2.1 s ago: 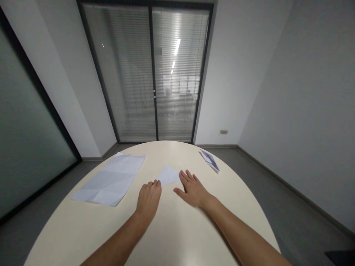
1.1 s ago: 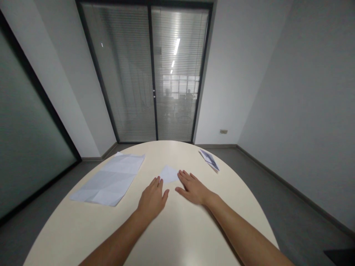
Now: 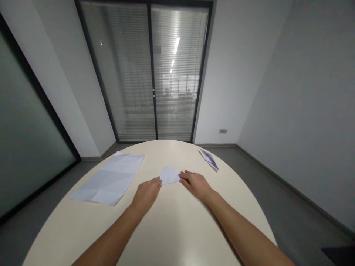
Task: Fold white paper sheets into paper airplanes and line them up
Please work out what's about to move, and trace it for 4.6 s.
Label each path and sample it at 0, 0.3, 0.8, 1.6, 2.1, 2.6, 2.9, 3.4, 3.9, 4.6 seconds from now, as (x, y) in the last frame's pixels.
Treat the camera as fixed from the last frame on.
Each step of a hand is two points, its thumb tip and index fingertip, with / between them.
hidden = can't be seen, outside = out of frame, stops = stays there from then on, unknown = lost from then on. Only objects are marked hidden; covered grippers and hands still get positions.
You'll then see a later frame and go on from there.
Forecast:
small folded white paper: (170, 176) (170, 176) (170, 176) (172, 176) (172, 178) (169, 181) (171, 177) (172, 177) (172, 185) (172, 185)
left hand: (159, 185)/(163, 182) (159, 185)/(163, 182) (160, 183)/(162, 181) (160, 182)/(163, 182) (159, 179)/(161, 176) (161, 181)/(160, 169) (160, 183)/(163, 171) (165, 186)/(168, 180) (167, 191)/(169, 186) (168, 192)/(171, 190)
right hand: (181, 180)/(178, 177) (181, 178)/(178, 177) (185, 179)/(177, 171) (190, 178)/(180, 173) (187, 172)/(179, 167) (177, 179)/(170, 172) (175, 187)/(166, 178) (173, 194)/(165, 179) (172, 198)/(169, 174) (174, 187)/(172, 173)

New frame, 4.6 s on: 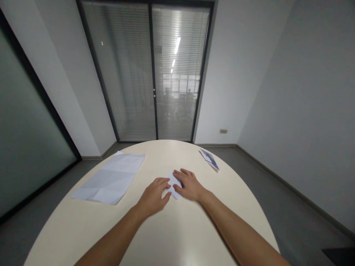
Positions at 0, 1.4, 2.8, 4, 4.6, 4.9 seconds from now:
right hand: (175, 187)/(172, 173) (179, 189)/(177, 187) (180, 186)/(177, 182) (179, 198)/(175, 190) (178, 200)/(174, 192) (180, 191)/(175, 190)

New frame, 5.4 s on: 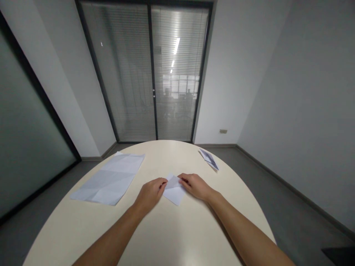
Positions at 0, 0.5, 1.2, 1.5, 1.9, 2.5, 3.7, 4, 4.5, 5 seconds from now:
small folded white paper: (175, 191) (174, 189) (170, 187) (173, 188) (172, 189) (174, 190) (174, 189) (176, 189) (176, 188) (174, 176)
left hand: (164, 184)/(168, 185) (162, 184)/(165, 179) (162, 188)/(170, 184) (167, 193)/(174, 188) (168, 192)/(172, 181) (171, 197)/(178, 188) unknown
right hand: (181, 181)/(176, 181) (181, 183)/(173, 173) (169, 197)/(171, 179) (171, 195)/(173, 177) unknown

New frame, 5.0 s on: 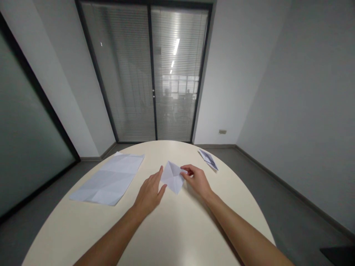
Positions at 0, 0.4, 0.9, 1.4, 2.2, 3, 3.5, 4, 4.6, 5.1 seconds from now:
small folded white paper: (174, 177) (167, 178) (171, 184) (170, 187) (171, 188) (171, 182) (171, 182) (172, 181) (171, 183) (171, 184)
left hand: (164, 184)/(164, 167) (161, 178)/(164, 169) (161, 186)/(167, 187) (161, 189)/(170, 187) (163, 195)/(171, 185) (164, 189)/(166, 193) (163, 187)/(167, 183) (163, 188)/(169, 185) stops
right hand: (182, 173)/(180, 169) (176, 182)/(171, 182) (179, 190)/(172, 188) (178, 196)/(173, 193) (182, 195)/(171, 188) (179, 187)/(176, 187) (177, 181)/(180, 186) (179, 182)/(175, 179) (176, 190)/(169, 178) (176, 187)/(169, 177)

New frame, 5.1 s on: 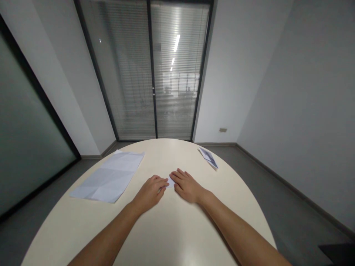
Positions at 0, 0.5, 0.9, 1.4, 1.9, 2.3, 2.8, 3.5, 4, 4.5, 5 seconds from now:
left hand: (164, 187)/(171, 185) (164, 187)/(170, 185) (163, 186)/(169, 184) (163, 186)/(169, 185) (164, 185)/(167, 183) (161, 181)/(162, 178) (161, 178)/(161, 176) (163, 179)/(166, 175) (165, 185)/(170, 185) (168, 191)/(173, 191) (168, 190)/(171, 191)
right hand: (175, 185)/(169, 175) (177, 187)/(175, 173) (178, 186)/(173, 176) (177, 184)/(175, 182) (176, 183)/(176, 182) (176, 181)/(175, 181) (176, 180)/(172, 176) (179, 178)/(170, 172) (180, 182)/(171, 179) (175, 183)/(172, 179) (173, 192)/(171, 182)

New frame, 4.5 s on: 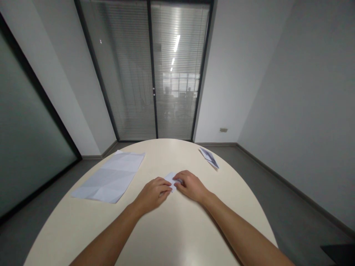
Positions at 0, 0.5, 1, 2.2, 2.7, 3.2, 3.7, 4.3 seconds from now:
left hand: (169, 191)/(174, 191) (169, 191)/(172, 191) (170, 194)/(171, 188) (168, 191)/(171, 187) (168, 190)/(171, 187) (169, 192)/(169, 187) (165, 186)/(168, 184) (168, 192)/(171, 186)
right hand: (176, 184)/(173, 180) (174, 192)/(172, 182) (174, 196)/(170, 179) (174, 189)/(168, 181) (174, 189)/(168, 182) (174, 189)/(168, 182) (174, 189)/(168, 183) (173, 195)/(169, 181)

